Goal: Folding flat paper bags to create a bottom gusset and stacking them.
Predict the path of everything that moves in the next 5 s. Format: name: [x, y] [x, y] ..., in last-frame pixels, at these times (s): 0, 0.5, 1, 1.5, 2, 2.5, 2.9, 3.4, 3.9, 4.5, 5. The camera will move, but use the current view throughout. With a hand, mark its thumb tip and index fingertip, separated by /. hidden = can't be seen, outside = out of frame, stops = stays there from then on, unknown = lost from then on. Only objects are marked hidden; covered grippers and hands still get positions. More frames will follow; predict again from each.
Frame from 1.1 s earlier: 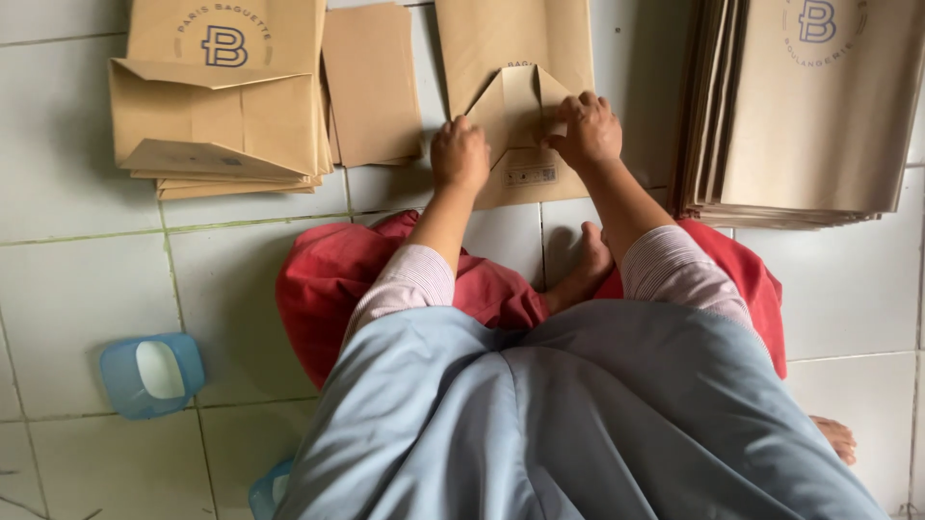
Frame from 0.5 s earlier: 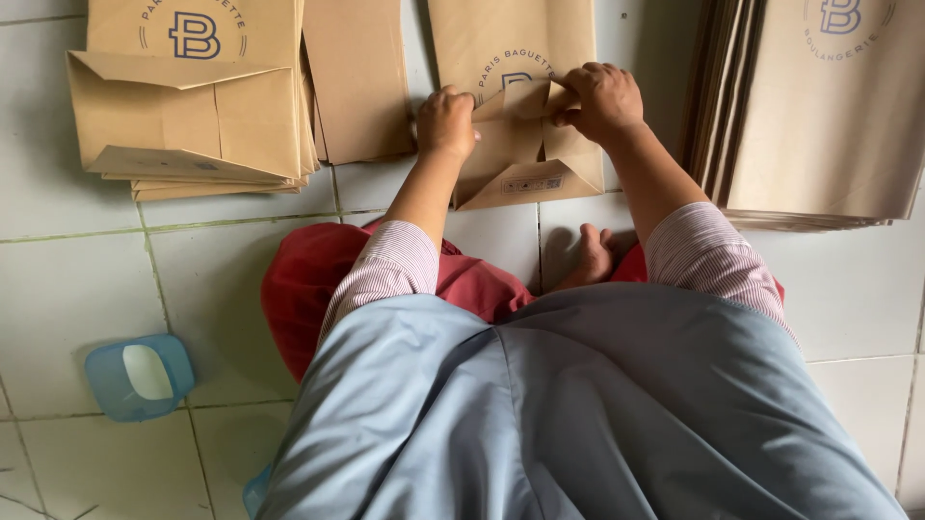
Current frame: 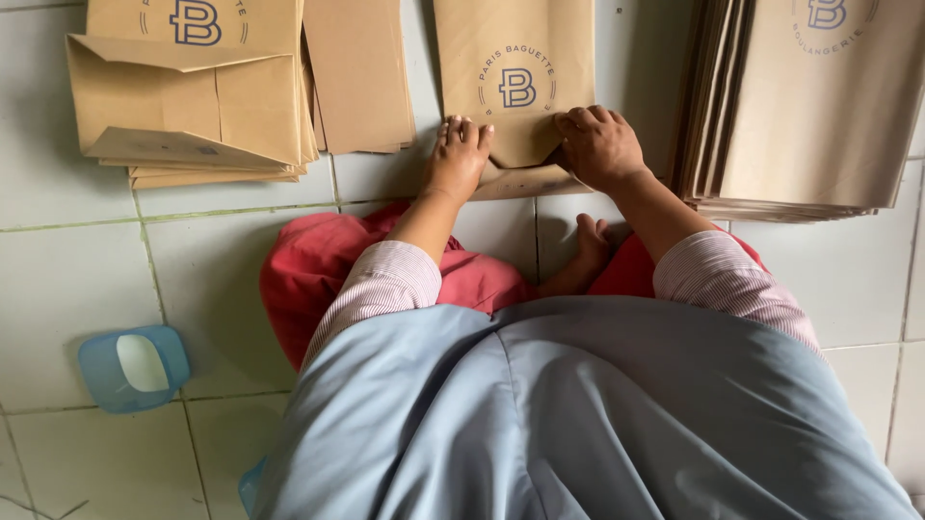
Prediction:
brown paper bag with logo: [516, 87] [517, 88] [518, 93] [518, 96] [513, 96] [515, 100] [515, 97] [515, 102] stops
left hand: [486, 135]/[488, 123] [487, 158]/[505, 145] [503, 164]/[509, 137] [494, 165]/[477, 121] [490, 153]/[472, 118] [493, 160]/[476, 114] [495, 161]/[513, 127] [521, 173]/[541, 141] [521, 174]/[543, 147] [520, 184]/[542, 170] [523, 195]/[534, 176]
right hand: [564, 136]/[564, 128] [548, 170]/[544, 126] [536, 176]/[535, 138] [504, 176]/[514, 127] [492, 161]/[512, 121] [565, 134]/[576, 114] [570, 131]/[578, 118] [565, 136]/[569, 145] [553, 143]/[574, 138] [569, 131]/[584, 138] [559, 149]/[584, 134]

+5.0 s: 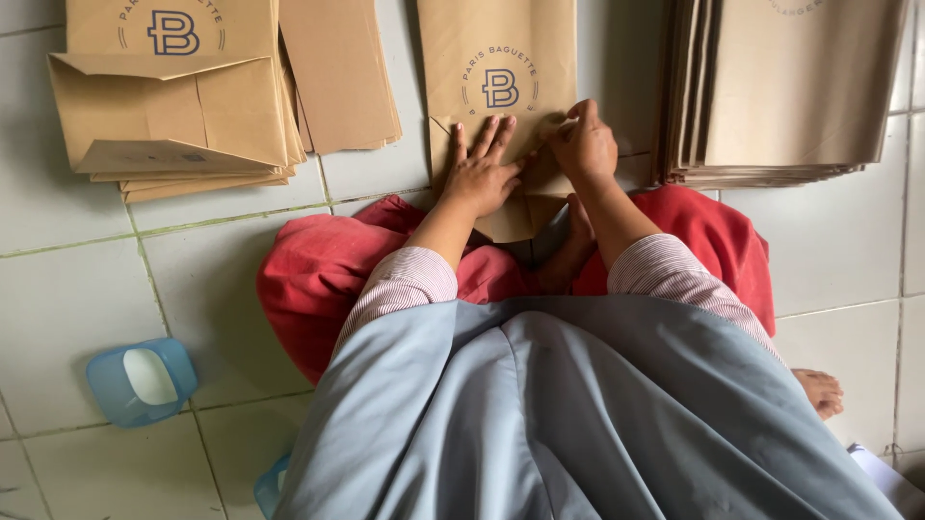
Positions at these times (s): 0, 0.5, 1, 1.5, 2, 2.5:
left hand: [520, 183]/[530, 163] [521, 187]/[530, 163] [517, 199]/[526, 165] [501, 213]/[479, 156] [487, 197]/[498, 166] [478, 171]/[488, 153]
right hand: [552, 134]/[576, 116] [559, 126]/[581, 116] [568, 108]/[580, 113] [552, 207]/[551, 156] [553, 255]/[536, 178] [557, 187]/[558, 183]

